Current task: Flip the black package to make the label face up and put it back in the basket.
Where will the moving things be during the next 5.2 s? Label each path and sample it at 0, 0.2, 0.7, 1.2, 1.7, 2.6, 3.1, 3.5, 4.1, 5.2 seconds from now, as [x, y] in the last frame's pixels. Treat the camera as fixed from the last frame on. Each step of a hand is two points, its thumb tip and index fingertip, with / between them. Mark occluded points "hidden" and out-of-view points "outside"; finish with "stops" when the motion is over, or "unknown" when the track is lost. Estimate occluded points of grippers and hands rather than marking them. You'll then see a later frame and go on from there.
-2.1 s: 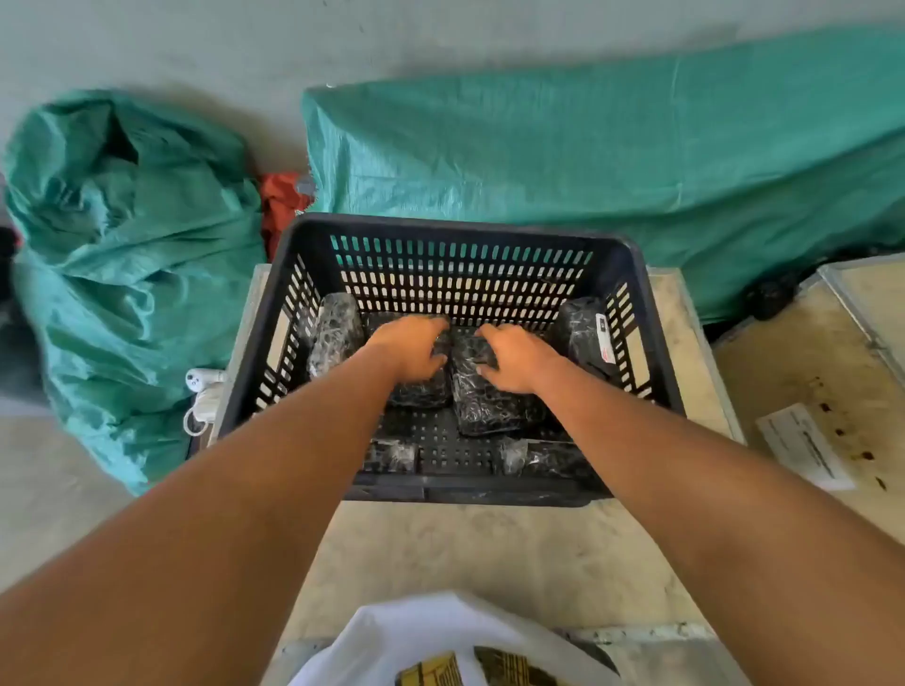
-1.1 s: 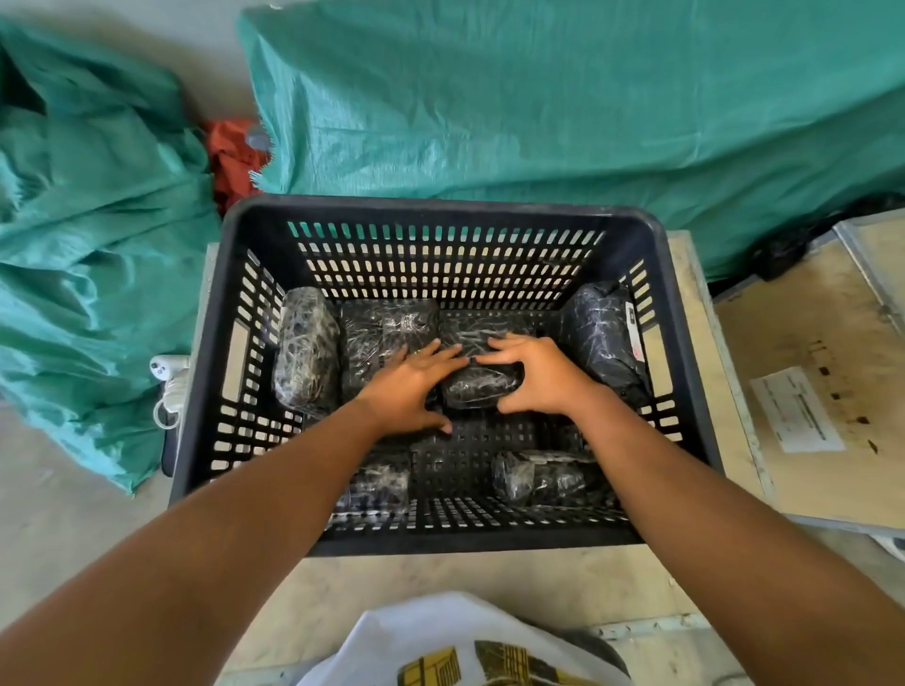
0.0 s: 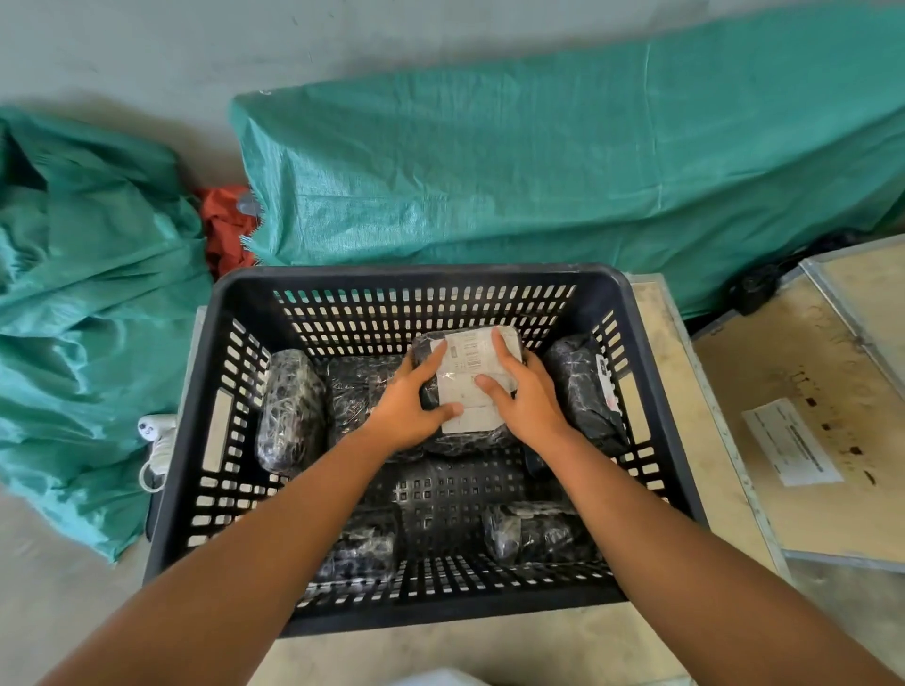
black plastic-wrapped package: [472, 389] [464, 388] [477, 400] [500, 467] outside outside outside outside hidden hidden
matte black package with long label: [585, 393] [585, 393] [585, 393] [585, 393] [574, 423] [562, 366] [527, 397] [507, 372] [471, 387] [470, 388]
left hand: [461, 409]/[444, 342] [466, 423]/[451, 351] [462, 437]/[451, 379] [468, 448]/[460, 383] [471, 463]/[464, 400] [555, 408]/[516, 310] [453, 357]/[480, 317] [486, 372]/[471, 302] [464, 415]/[455, 362] [470, 421]/[460, 369]
right hand: [480, 380]/[497, 334] [480, 385]/[502, 336] [477, 420]/[499, 372] [509, 384]/[524, 346] [541, 437]/[564, 377] [596, 293]/[606, 265] [586, 366]/[611, 274] [525, 405]/[553, 308] [475, 423]/[502, 349] [490, 415]/[492, 363]

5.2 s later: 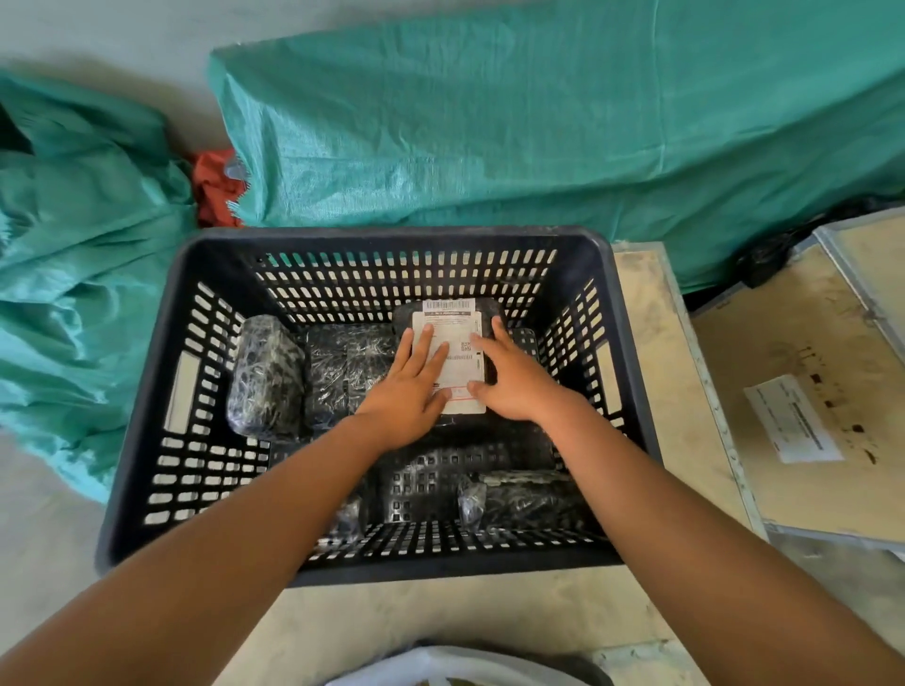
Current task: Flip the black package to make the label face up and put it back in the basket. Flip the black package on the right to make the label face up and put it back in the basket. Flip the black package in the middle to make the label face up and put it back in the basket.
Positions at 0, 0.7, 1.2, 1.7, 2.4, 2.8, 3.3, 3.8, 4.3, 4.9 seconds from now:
matte black package with long label: [450, 356] [451, 426] stops
black package with handwritten label: [523, 502] [511, 501] [508, 481] [470, 437] [464, 347] [457, 343] [460, 340] [457, 342] [471, 346] [471, 346]
left hand: [446, 390]/[438, 338] [474, 524]/[502, 470] [479, 495]/[504, 454] [415, 420]/[421, 354] [436, 376]/[435, 293] [436, 380]/[425, 293] [437, 374]/[433, 299] [424, 394]/[419, 326] [227, 360]/[238, 305] [190, 368]/[207, 304]
right hand: [466, 384]/[472, 332] [550, 515]/[527, 482] [554, 468]/[535, 441] [508, 475]/[497, 427] [497, 361]/[494, 299] [462, 371]/[489, 293] [454, 365]/[484, 305] [451, 370]/[474, 316] [320, 406]/[312, 358] [371, 427]/[328, 365]

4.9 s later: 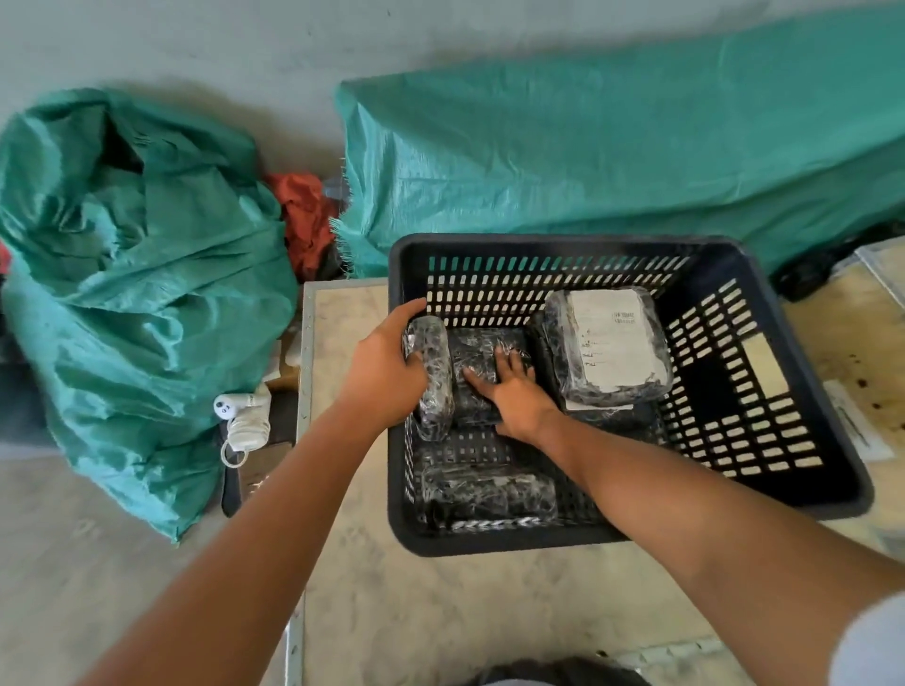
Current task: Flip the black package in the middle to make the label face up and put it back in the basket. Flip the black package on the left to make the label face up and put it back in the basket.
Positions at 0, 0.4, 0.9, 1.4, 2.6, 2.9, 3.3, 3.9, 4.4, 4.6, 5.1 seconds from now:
black plastic-wrapped package: [488, 375] [492, 359] [545, 360] [666, 347] [530, 358] [527, 359] [516, 373] [513, 367] [517, 379] [538, 411] [538, 411]
left hand: [406, 357]/[422, 299] [403, 355]/[423, 301] [409, 349]/[409, 286] [602, 366]/[556, 241] [507, 392]/[472, 313] [505, 400]/[463, 323] [491, 373]/[460, 354] [472, 389]/[469, 343] [497, 354]/[504, 304] [424, 339]/[412, 288] [418, 347]/[404, 304]
right hand: [508, 423]/[467, 365] [502, 376]/[481, 330] [540, 322]/[517, 324] [650, 268]/[640, 259] [514, 390]/[527, 320] [505, 396]/[519, 329] [532, 411]/[525, 350] [520, 403]/[523, 351] [500, 396]/[507, 352] [464, 372]/[466, 334] [427, 403]/[434, 353]

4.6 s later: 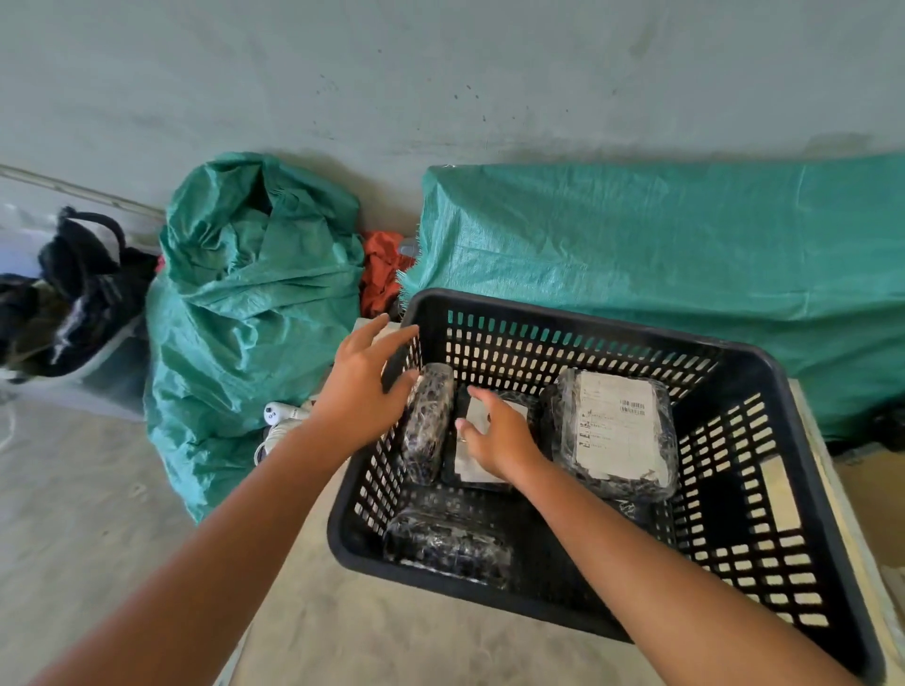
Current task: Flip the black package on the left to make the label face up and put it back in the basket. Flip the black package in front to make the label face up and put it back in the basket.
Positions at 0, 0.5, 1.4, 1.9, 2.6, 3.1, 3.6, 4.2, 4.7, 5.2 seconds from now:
black plastic-wrapped package: [427, 421] [408, 436] [507, 427] [549, 401] [489, 411] [495, 417] [495, 420] [497, 420] [494, 458] [494, 458]
black plastic-wrapped package: [448, 547] [448, 547] [448, 547] [448, 547] [448, 547] [448, 547] [448, 547] [448, 547] [464, 550] [464, 522]
left hand: [411, 375]/[413, 329] [406, 381]/[405, 342] [465, 391]/[474, 345] [502, 398]/[511, 346] [465, 409]/[473, 369] [468, 432]/[473, 378] [469, 431]/[478, 378] [472, 421]/[482, 375] [435, 555]/[451, 531] [416, 518]/[466, 477]
right hand: [457, 421]/[471, 388] [410, 439]/[432, 396] [552, 375]/[534, 344] [620, 340]/[605, 307] [487, 445]/[514, 381] [500, 447]/[520, 387] [502, 448]/[525, 389] [526, 454]/[534, 396] [494, 585]/[476, 556] [493, 540]/[472, 510]

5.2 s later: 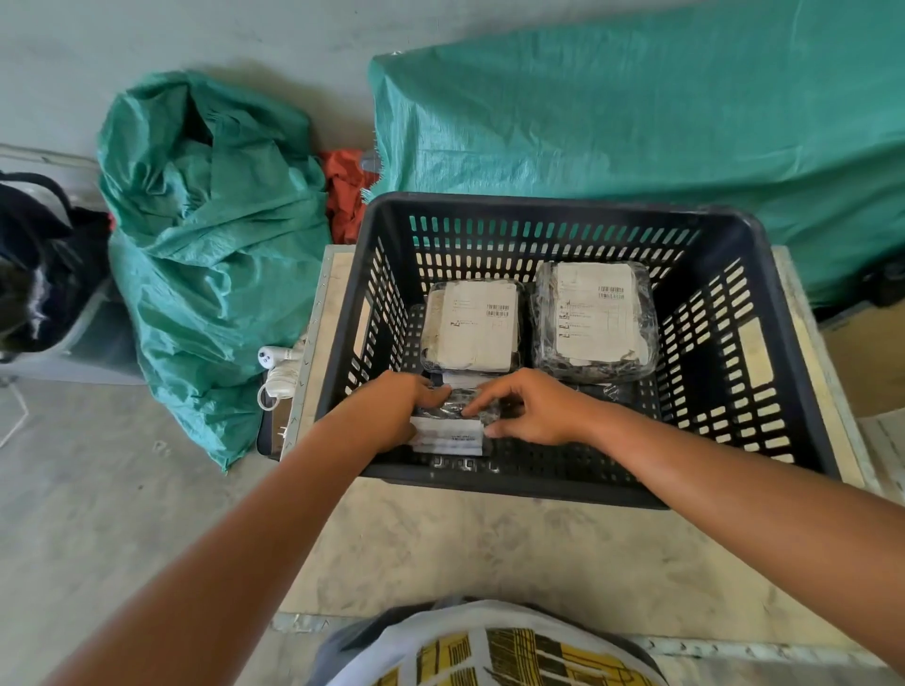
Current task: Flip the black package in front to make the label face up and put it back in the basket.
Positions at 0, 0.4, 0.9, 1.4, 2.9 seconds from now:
black plastic-wrapped package: [452, 423] [493, 365] [511, 238] [482, 284] [484, 305]
left hand: [406, 425]/[450, 382] [441, 358]/[465, 313] [459, 282]/[453, 192] [453, 311]/[442, 252] [459, 342]/[455, 280]
right hand: [480, 434]/[456, 410] [546, 335]/[530, 324] [586, 218]/[599, 125] [479, 333]/[514, 255] [490, 336]/[509, 285]

